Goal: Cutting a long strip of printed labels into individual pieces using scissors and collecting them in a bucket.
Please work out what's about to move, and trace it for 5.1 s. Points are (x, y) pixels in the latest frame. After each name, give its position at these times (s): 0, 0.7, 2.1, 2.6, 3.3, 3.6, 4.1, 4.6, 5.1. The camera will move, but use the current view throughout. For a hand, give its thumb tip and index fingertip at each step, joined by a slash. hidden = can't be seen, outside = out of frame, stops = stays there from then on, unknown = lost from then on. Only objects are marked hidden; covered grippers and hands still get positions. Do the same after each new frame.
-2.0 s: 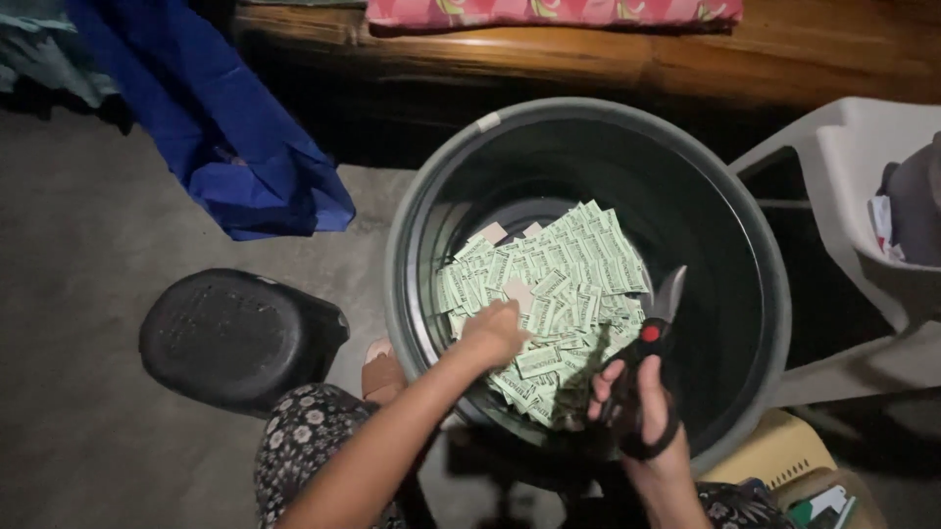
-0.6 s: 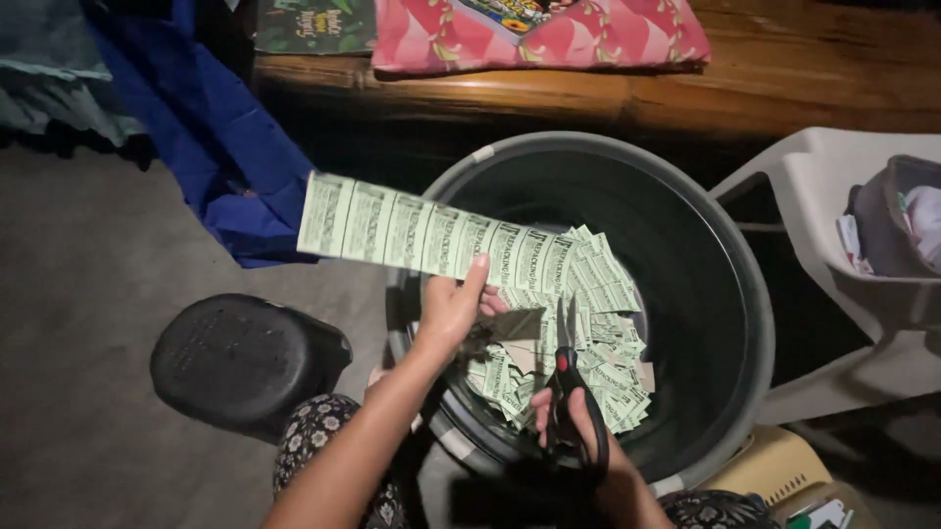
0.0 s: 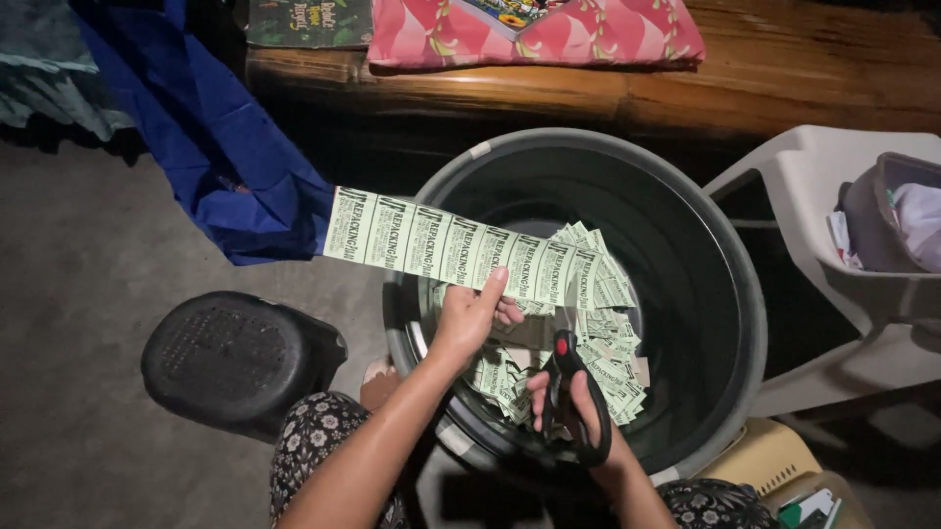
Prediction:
black scissors with red pivot: (566, 366) (564, 367) (543, 371) (553, 364) (555, 368) (543, 369) (554, 361) (571, 355) (559, 362)
green printed label strip: (459, 248) (456, 262) (472, 269) (490, 280) (458, 258) (480, 271) (508, 277) (519, 281) (489, 253)
left hand: (504, 274)/(514, 310) (489, 267)/(494, 288) (508, 276)/(513, 335) (523, 296)/(513, 310) (473, 252)/(485, 304) (496, 269)/(501, 299) (516, 281)/(510, 320) (538, 278)/(530, 296) (475, 224)/(490, 282)
right hand: (584, 371)/(531, 385) (575, 373)/(544, 400) (550, 380)/(524, 405) (567, 366)/(528, 390) (571, 374)/(519, 384) (563, 375)/(509, 388) (567, 364)/(530, 390) (576, 353)/(541, 376) (574, 368)/(526, 379)

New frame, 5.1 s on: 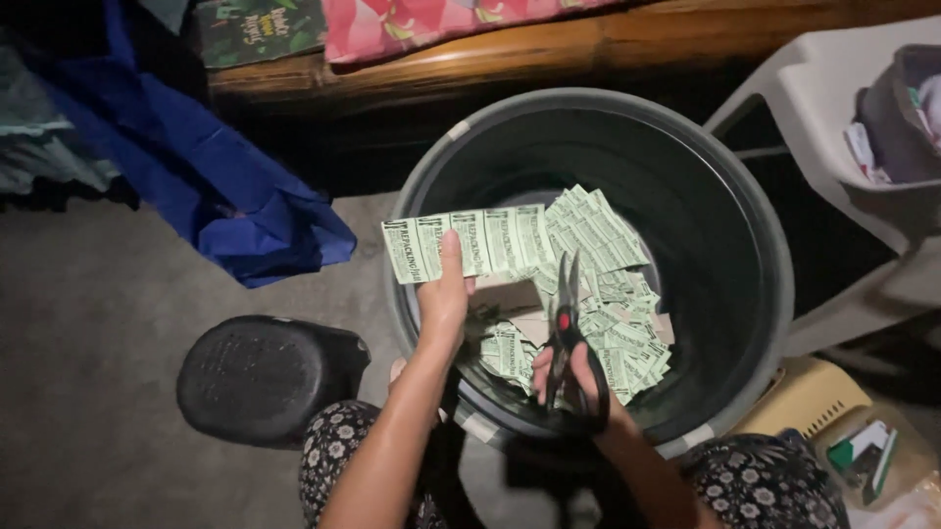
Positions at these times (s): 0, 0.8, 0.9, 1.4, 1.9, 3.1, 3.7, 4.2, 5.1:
black scissors with red pivot: (568, 338) (559, 347) (559, 347) (554, 345) (564, 337) (543, 352) (569, 338) (543, 359) (556, 346)
green printed label strip: (468, 244) (495, 257) (495, 257) (499, 258) (519, 272) (506, 265) (524, 282) (485, 250) (533, 276)
left hand: (449, 216)/(479, 271) (481, 252)/(495, 277) (480, 251)/(496, 283) (483, 252)/(494, 276) (508, 268)/(504, 262) (504, 260)/(511, 270) (540, 286)/(539, 285) (452, 248)/(465, 253) (509, 265)/(499, 271)
right hand: (584, 341)/(538, 361) (574, 351)/(530, 371) (573, 351)/(529, 370) (561, 354)/(543, 384) (572, 342)/(538, 367) (550, 361)/(533, 391) (582, 338)/(550, 363) (561, 369)/(516, 385) (561, 353)/(539, 383)

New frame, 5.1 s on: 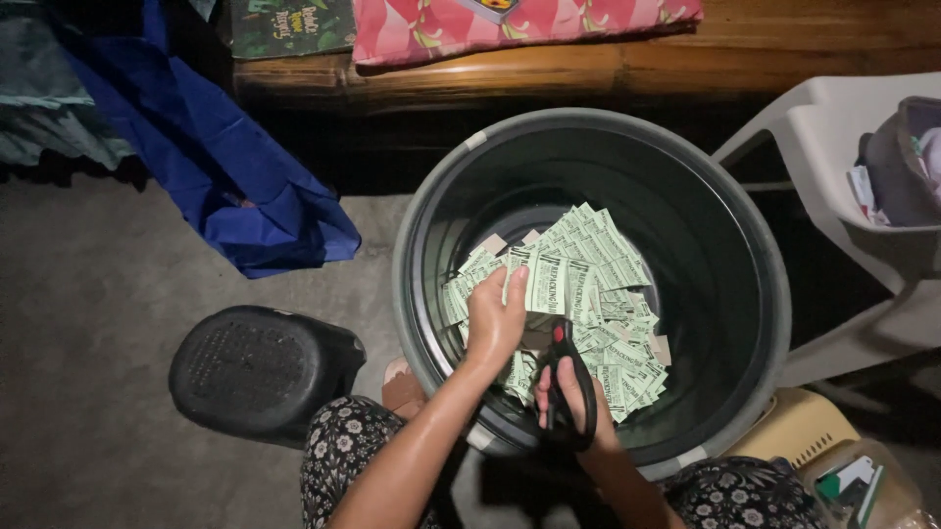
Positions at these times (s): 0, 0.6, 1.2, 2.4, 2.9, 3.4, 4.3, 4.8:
black scissors with red pivot: (562, 353) (540, 374) (541, 367) (658, 357) (636, 352) (616, 347) (588, 356) (575, 350)
green printed label strip: (545, 282) (508, 265) (531, 279) hidden hidden hidden hidden hidden
green printed label strip: hidden hidden hidden (507, 270) (488, 266) (533, 215) (463, 250) (474, 261)
left hand: (523, 270)/(512, 275) (487, 260)/(497, 288) (518, 272)/(521, 300) (536, 298)/(521, 286) (544, 267)/(532, 235) (537, 207)/(525, 199) (484, 257)/(488, 278) (493, 259)/(503, 304)
right hand: (567, 360)/(543, 388) (553, 389)/(512, 394) (556, 379)/(518, 396) (667, 382)/(627, 385) unknown

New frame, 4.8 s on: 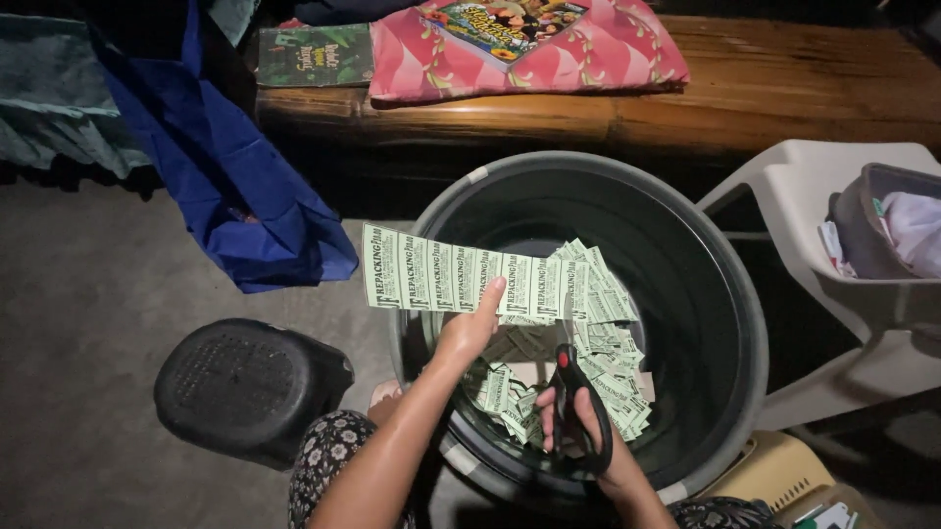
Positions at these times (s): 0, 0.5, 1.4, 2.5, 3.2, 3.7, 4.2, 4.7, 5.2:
black scissors with red pivot: (568, 376) (566, 378) (549, 391) (571, 376) (537, 393) (549, 384) (565, 376) (539, 392) (540, 386)
green printed label strip: (475, 281) (476, 280) (465, 288) (494, 310) (468, 289) (505, 305) (493, 307) (476, 288) (496, 296)
left hand: (493, 280)/(499, 326) (501, 288)/(495, 307) (499, 289)/(501, 330) (543, 326)/(533, 338) (494, 294)/(499, 308) (518, 312)/(512, 328) (530, 317)/(530, 321) (483, 286)/(489, 294) (500, 295)/(506, 312)
right hand: (587, 389)/(540, 404) (576, 388)/(543, 410) (568, 398)/(521, 410) (585, 375)/(550, 400) (555, 406)/(512, 415) (556, 394)/(522, 413) (576, 380)/(544, 404) (560, 402)/(512, 410) (557, 399)/(513, 411)

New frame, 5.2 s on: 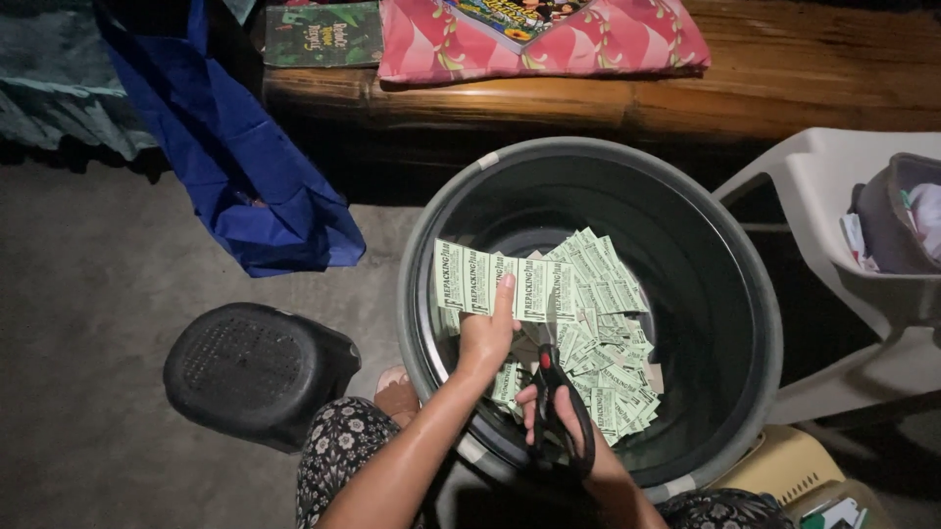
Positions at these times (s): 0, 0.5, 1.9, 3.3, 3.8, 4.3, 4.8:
black scissors with red pivot: (548, 376) (557, 373) (551, 376) (550, 375) (567, 369) (544, 385) (547, 382)
green printed label strip: (504, 285) (525, 298) (523, 295) (534, 288) (553, 314) (518, 276) (544, 293)
left hand: (508, 284)/(514, 301) (522, 295)/(515, 314) (527, 299)/(523, 311) (518, 291)/(521, 291) (538, 314)/(537, 308) (505, 272)/(508, 301) (531, 288)/(525, 318)
right hand: (565, 389)/(521, 401) (565, 381)/(535, 405) (562, 385)/(531, 408) (557, 388)/(532, 413) (580, 375)/(539, 392) (559, 400)/(517, 404) (566, 390)/(518, 405)

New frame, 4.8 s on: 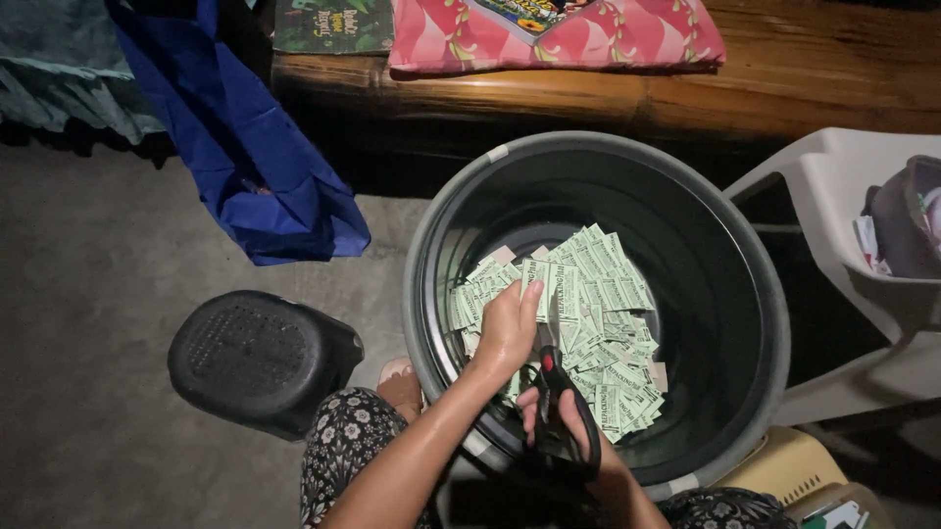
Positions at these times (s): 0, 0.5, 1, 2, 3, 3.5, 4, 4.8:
black scissors with red pivot: (551, 379) (556, 374) (577, 366) hidden (792, 366) (817, 416) (869, 446) (876, 453)
green printed label strip: (550, 289) (563, 309) (558, 319) hidden hidden hidden hidden hidden
bunch of long green label strips: (600, 270) (600, 270) (600, 270) (590, 275) (700, 204) (774, 324) (789, 343) (811, 340)
pile of cut green labels: (588, 363) (588, 363) (588, 363) (588, 363) (588, 363) (588, 363) (540, 338) (548, 320)
left hand: (537, 284)/(530, 314) (547, 299)/(547, 326) (559, 320)/(557, 349) (570, 285)/(542, 263) (638, 220)/(636, 154) (683, 295)/(664, 245) (569, 426)/(607, 411) (568, 343)/(596, 309)
right hand: (570, 388)/(521, 401) (567, 387)/(531, 402) (585, 378)/(558, 402) unknown

